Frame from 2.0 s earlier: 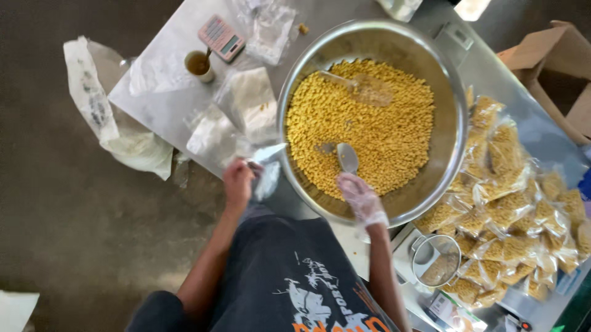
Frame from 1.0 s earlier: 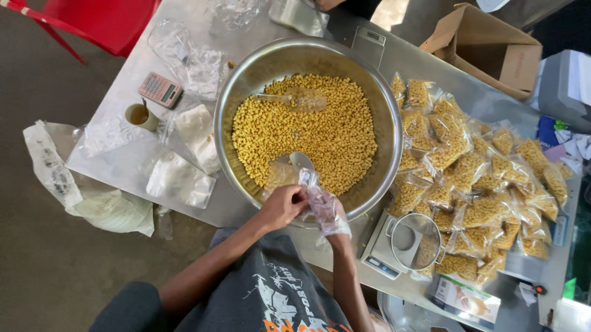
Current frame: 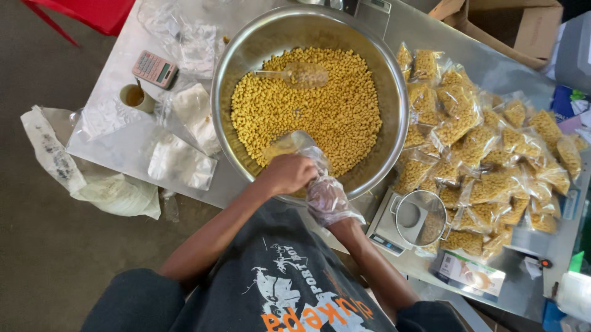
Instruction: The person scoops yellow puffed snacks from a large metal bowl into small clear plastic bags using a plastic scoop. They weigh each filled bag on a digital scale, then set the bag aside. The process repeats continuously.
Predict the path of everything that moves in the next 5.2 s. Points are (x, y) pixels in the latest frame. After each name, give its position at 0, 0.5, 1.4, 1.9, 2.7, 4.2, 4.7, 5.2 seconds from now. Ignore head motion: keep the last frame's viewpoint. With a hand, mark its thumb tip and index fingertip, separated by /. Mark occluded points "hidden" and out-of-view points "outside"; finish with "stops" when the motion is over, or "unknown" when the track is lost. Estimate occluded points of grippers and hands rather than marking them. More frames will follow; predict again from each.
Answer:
small grey plastic scoop: (306, 145) (304, 149) (302, 154) (281, 141) (318, 148) (289, 128) (300, 125) (317, 148)
small clear plastic bag: (295, 152) (278, 140) (221, 153) (207, 152) (260, 128) (226, 122) (246, 121) (286, 137)
left hand: (318, 170)/(310, 172) (304, 153)/(296, 126) (230, 136)/(231, 137) (206, 142)/(206, 142) (269, 113)/(270, 115) (221, 118)/(229, 119) (246, 118)/(252, 120) (287, 124)/(295, 128)
right hand: (311, 185)/(308, 174) (289, 184)/(291, 155) (308, 167)/(314, 162) (297, 138)/(298, 137) (341, 171)/(337, 154) (298, 130)/(300, 129) (312, 136)/(314, 124) (328, 149)/(335, 137)

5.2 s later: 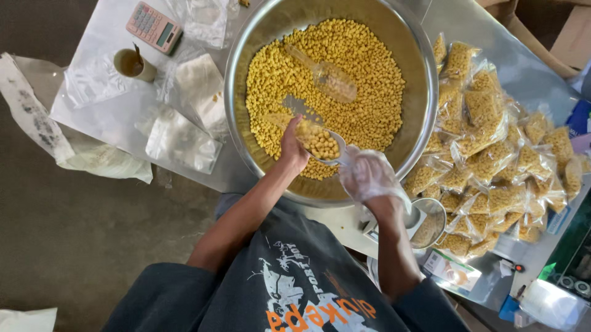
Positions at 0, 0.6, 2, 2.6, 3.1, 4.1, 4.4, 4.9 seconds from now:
small grey plastic scoop: (326, 147) (367, 156) (340, 161) (322, 121) stops
small clear plastic bag: (294, 129) (283, 130) (294, 130) (396, 197) (416, 231) (417, 227) (417, 227) (426, 235)
left hand: (298, 117)/(304, 119) (272, 113)/(290, 115) (293, 118)/(305, 119) (336, 180)/(341, 187) (332, 188)/(335, 192) (312, 182)/(314, 184) (312, 180)/(314, 184) (318, 182)/(320, 187)
right hand: (342, 162)/(351, 149) (387, 166)/(386, 166) (349, 183)/(356, 170) (413, 215)/(406, 208) (411, 249)/(414, 245) (404, 259)/(408, 258) (407, 256)/(409, 255) (434, 244)/(433, 239)

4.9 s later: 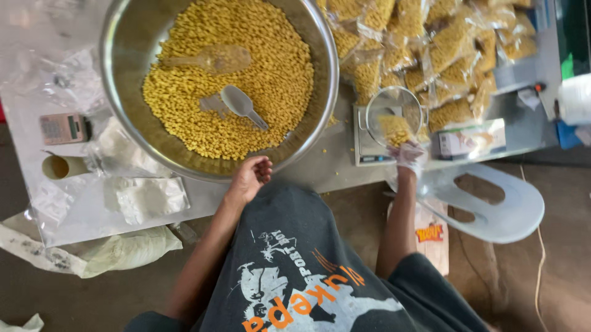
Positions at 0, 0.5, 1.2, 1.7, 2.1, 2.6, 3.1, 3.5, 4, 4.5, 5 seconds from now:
small clear plastic bag: (395, 131) (254, 128) (202, 135) (199, 137) (245, 147) (203, 141) (222, 138) (242, 154) (231, 164) (234, 169) (232, 171)
left hand: (260, 156)/(265, 160) (231, 118)/(244, 111) (178, 133)/(183, 125) (172, 132)/(182, 126) (220, 143)/(232, 139) (188, 136)/(191, 134) (190, 140)/(200, 134) (229, 139)/(246, 140) (185, 171)/(160, 132) (219, 171)/(206, 161) (220, 180)/(201, 178)
right hand: (402, 134)/(401, 130) (302, 139)/(301, 126) (243, 156)/(230, 139) (239, 145)/(243, 131) (242, 160)/(230, 128) (234, 154)/(223, 138) (248, 145)/(246, 131) (249, 161)/(239, 145) (233, 154)/(231, 146) (238, 155)/(235, 147) (234, 161)/(235, 157)

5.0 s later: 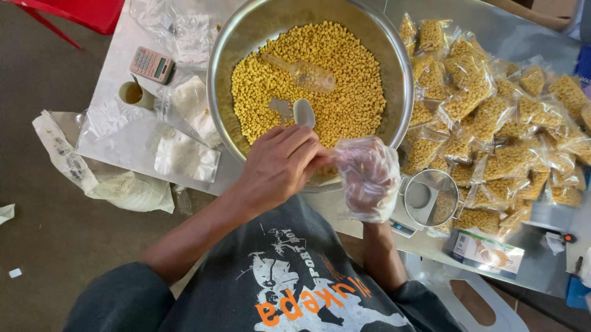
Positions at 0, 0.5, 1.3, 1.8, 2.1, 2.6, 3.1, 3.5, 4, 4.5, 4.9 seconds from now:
small clear plastic bag: (325, 164) (331, 176) (338, 170) (340, 169) (336, 176) (338, 174) (331, 177) (328, 174) (417, 103) hidden hidden
left hand: (329, 165)/(319, 156) (340, 184)/(305, 164) (346, 177)/(342, 163) (343, 180)/(332, 168) (342, 182)/(336, 172) (340, 181)/(332, 173) (340, 181)/(309, 160) (339, 182)/(298, 163) (293, 119)/(272, 121) (213, 158)/(207, 157) (192, 155)/(168, 156)
right hand: (339, 157)/(345, 153) (352, 170)/(362, 168) (353, 169)/(362, 162) (344, 173)/(355, 166) (344, 177)/(353, 168) (342, 176)/(350, 170) (343, 174)/(355, 170) (342, 177)/(352, 171) (450, 103)/(451, 102) (410, 159)/(411, 161) (400, 196)/(401, 194)

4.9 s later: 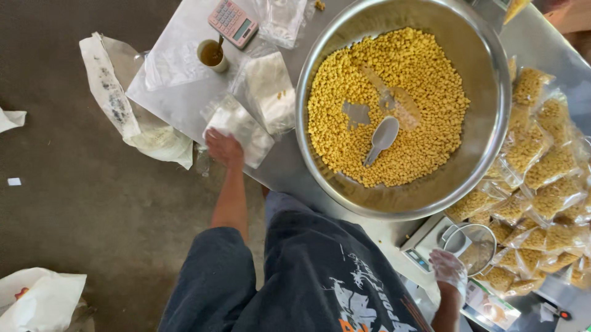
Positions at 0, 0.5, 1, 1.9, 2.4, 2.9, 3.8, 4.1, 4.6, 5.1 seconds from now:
small clear plastic bag: (235, 129) (233, 129) (286, 135) (362, 182) (355, 181) (357, 166) (373, 161) (366, 200) (352, 174) (346, 155)
left hand: (231, 131)/(208, 125) (215, 129)/(211, 130) (292, 149)/(290, 150) (361, 199)/(354, 199) (370, 208)/(361, 195) (376, 193)/(359, 193) (375, 198)/(371, 167) (362, 231)/(386, 173) (354, 187)/(354, 152) (347, 172)/(340, 136)
right hand: (431, 249)/(431, 246) (417, 227)/(418, 223) (378, 197)/(374, 190) (370, 199)/(356, 196) (367, 194)/(362, 201) (375, 215)/(368, 207) (371, 223)/(388, 174) (364, 229)/(367, 190) (375, 156)/(376, 158) (383, 153)/(385, 145)

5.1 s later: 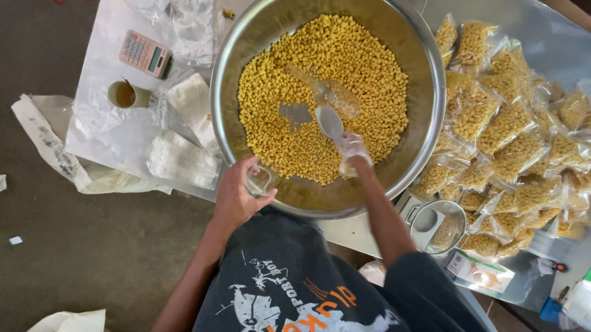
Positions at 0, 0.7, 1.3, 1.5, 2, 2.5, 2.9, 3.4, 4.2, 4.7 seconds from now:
small grey plastic scoop: (331, 124) (363, 137) (280, 157) (293, 154) (323, 192) (329, 213) (382, 143) (287, 140) (317, 213) (376, 162)
small clear plastic bag: (258, 180) (255, 179) (246, 182) (253, 177) (271, 165) (292, 158) (263, 161) (244, 169) (284, 152) (291, 153)
left hand: (274, 190)/(256, 155) (269, 190)/(252, 158) (260, 195)/(241, 159) (263, 189)/(244, 153) (308, 189)/(301, 145) (314, 176)/(294, 138) (285, 174)/(252, 135) (264, 178)/(232, 143) (320, 177)/(310, 130) (308, 161)/(285, 130)
right hand: (341, 142)/(342, 133) (386, 136)/(390, 135) (293, 153)/(292, 150) (322, 151)/(315, 144) (360, 168)/(353, 164) (368, 179)/(363, 168) (401, 134)/(398, 139) (301, 136)/(298, 135) (351, 180)/(349, 167) (412, 157)/(416, 145)

